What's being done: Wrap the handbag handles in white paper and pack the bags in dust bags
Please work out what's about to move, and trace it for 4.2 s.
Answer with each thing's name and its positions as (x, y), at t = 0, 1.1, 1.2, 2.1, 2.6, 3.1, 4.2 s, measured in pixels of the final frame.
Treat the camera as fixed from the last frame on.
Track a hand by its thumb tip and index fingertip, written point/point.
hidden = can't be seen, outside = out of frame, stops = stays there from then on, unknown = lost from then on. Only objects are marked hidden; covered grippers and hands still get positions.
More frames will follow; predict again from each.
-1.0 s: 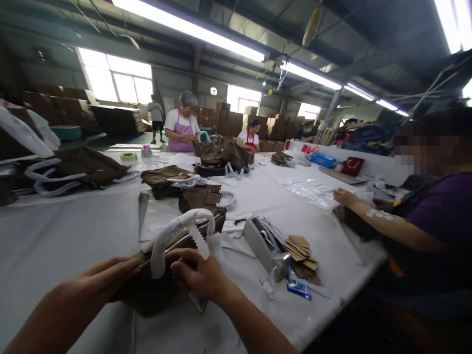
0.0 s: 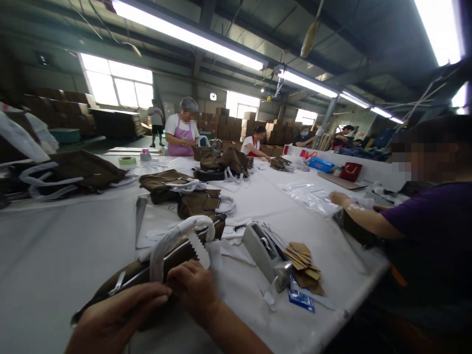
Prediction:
olive handbag with white-wrapped handles: (151, 285) (158, 269) (158, 268) (154, 269) (153, 270) (154, 269) (159, 263)
small paper hang tag: hidden (177, 286) (178, 286) (161, 288) (163, 290) stops
right hand: (167, 280)/(168, 280) (177, 266)/(173, 267) (178, 265)/(175, 264) (173, 271)/(174, 265) (174, 272)/(175, 271) (174, 273)/(175, 271) (170, 268)/(162, 273)

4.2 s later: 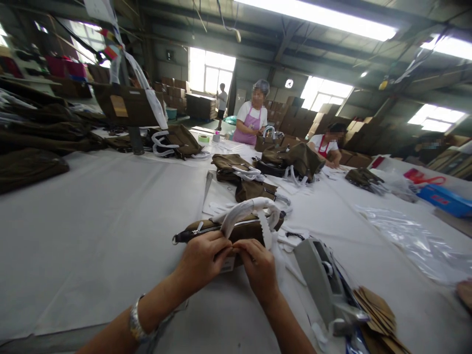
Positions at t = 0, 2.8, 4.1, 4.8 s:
olive handbag with white-wrapped handles: (229, 236) hidden (430, 282) (430, 282)
olive handbag with white-wrapped handles: (255, 191) (260, 192) (217, 341) (231, 311)
small paper hang tag: (229, 263) hidden (430, 300) (430, 300)
left hand: (230, 246)/(231, 251) (264, 197)/(263, 194) (238, 310)/(248, 296) (244, 235)/(253, 238)

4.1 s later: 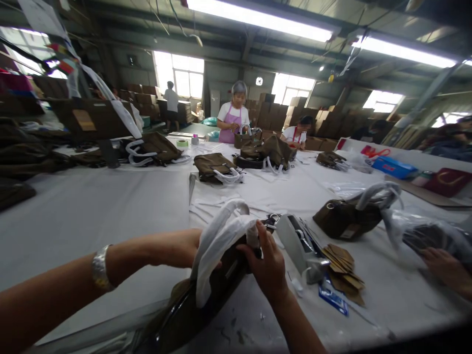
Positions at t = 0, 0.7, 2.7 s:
olive handbag with white-wrapped handles: (206, 295) (216, 272) (218, 272)
coiled black shoulder strap: (271, 220) (271, 220) (191, 204)
left hand: (218, 265)/(226, 256) (222, 216)/(231, 219) (181, 206)/(191, 210)
right hand: (243, 243)/(259, 222) (247, 300)/(234, 320) (271, 265)/(247, 270)

